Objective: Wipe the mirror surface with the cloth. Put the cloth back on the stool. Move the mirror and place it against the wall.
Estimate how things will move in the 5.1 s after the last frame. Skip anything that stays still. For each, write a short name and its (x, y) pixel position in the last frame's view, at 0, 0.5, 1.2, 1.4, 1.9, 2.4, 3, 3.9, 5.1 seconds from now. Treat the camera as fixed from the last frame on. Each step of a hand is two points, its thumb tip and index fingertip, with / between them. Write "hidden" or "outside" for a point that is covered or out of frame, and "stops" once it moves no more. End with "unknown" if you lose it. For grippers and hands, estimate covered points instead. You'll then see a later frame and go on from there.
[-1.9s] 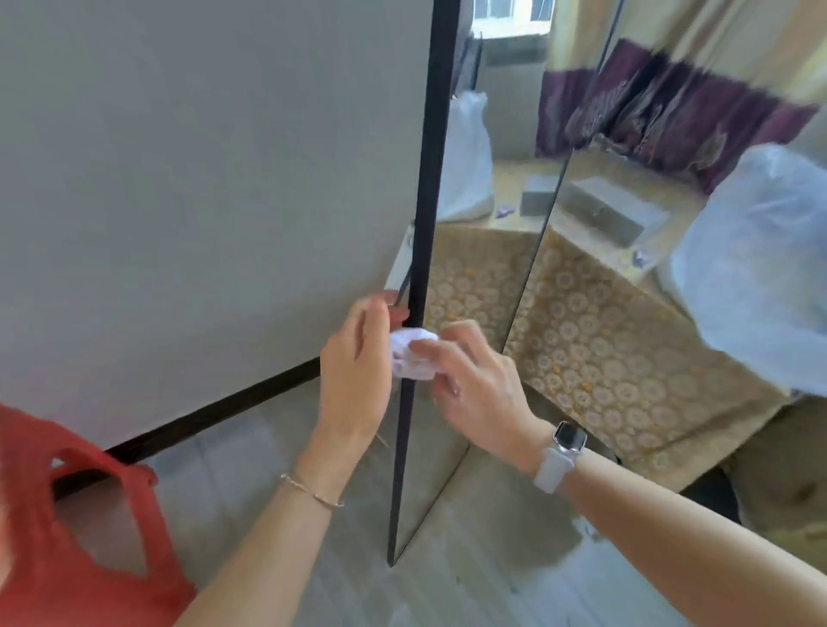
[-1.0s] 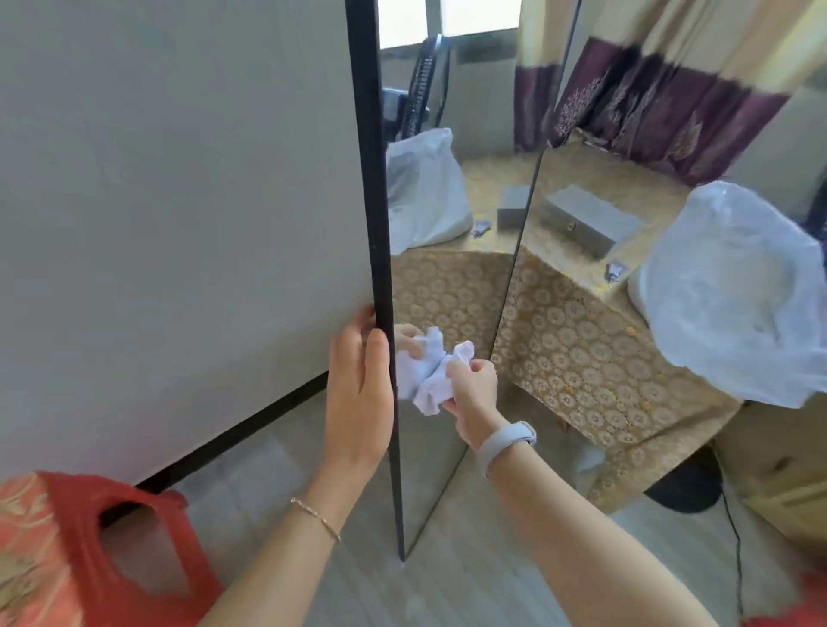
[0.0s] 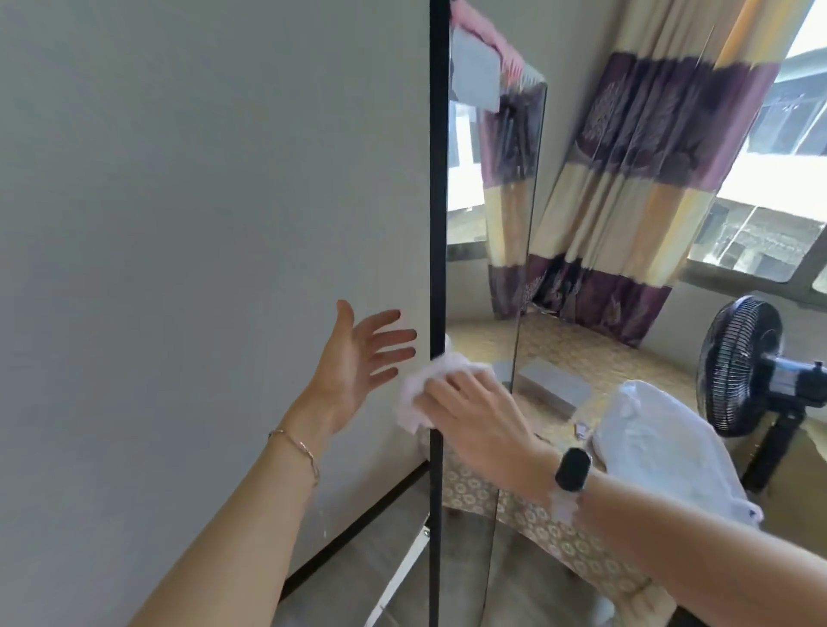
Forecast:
white cloth: (426, 387) outside outside outside stops
black-framed standing mirror: (481, 323) (481, 323) (481, 323) (481, 323) (481, 323) (464, 412) (558, 375) (576, 310) (604, 393)
left hand: (345, 295)/(409, 311) (206, 582)/(220, 569) outside outside (256, 571)/(262, 533) (367, 494)/(366, 464) (467, 391)/(461, 386) (484, 320)/(492, 325) (397, 523)/(410, 520)
right hand: (446, 400)/(423, 390) (312, 602)/(304, 595) outside outside (415, 481)/(459, 475) (465, 456)/(480, 446) (598, 421)/(602, 432) (665, 364)/(671, 371) (650, 398)/(639, 417)

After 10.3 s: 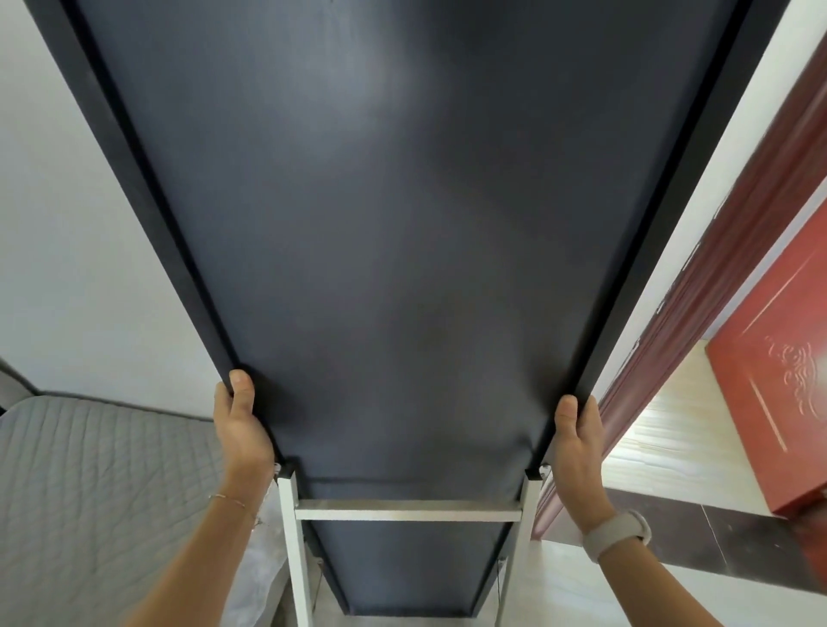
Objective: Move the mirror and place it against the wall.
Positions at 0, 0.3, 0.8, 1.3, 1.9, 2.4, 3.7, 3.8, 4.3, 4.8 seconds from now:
black-framed standing mirror: (407, 291) (419, 271) (369, 223) (219, 332) (417, 397) hidden (264, 61) (281, 76) (404, 149) (384, 71)
left hand: (238, 368)/(258, 373) (229, 334)/(242, 346) (9, 214)/(37, 200) outside outside (119, 536)/outside (402, 194)/outside (499, 174)/outside (596, 129)/outside (509, 27)/outside
right hand: (569, 393)/(561, 411) (604, 332)/(594, 327) (700, 235)/(666, 269) (493, 214)/(547, 171) unknown

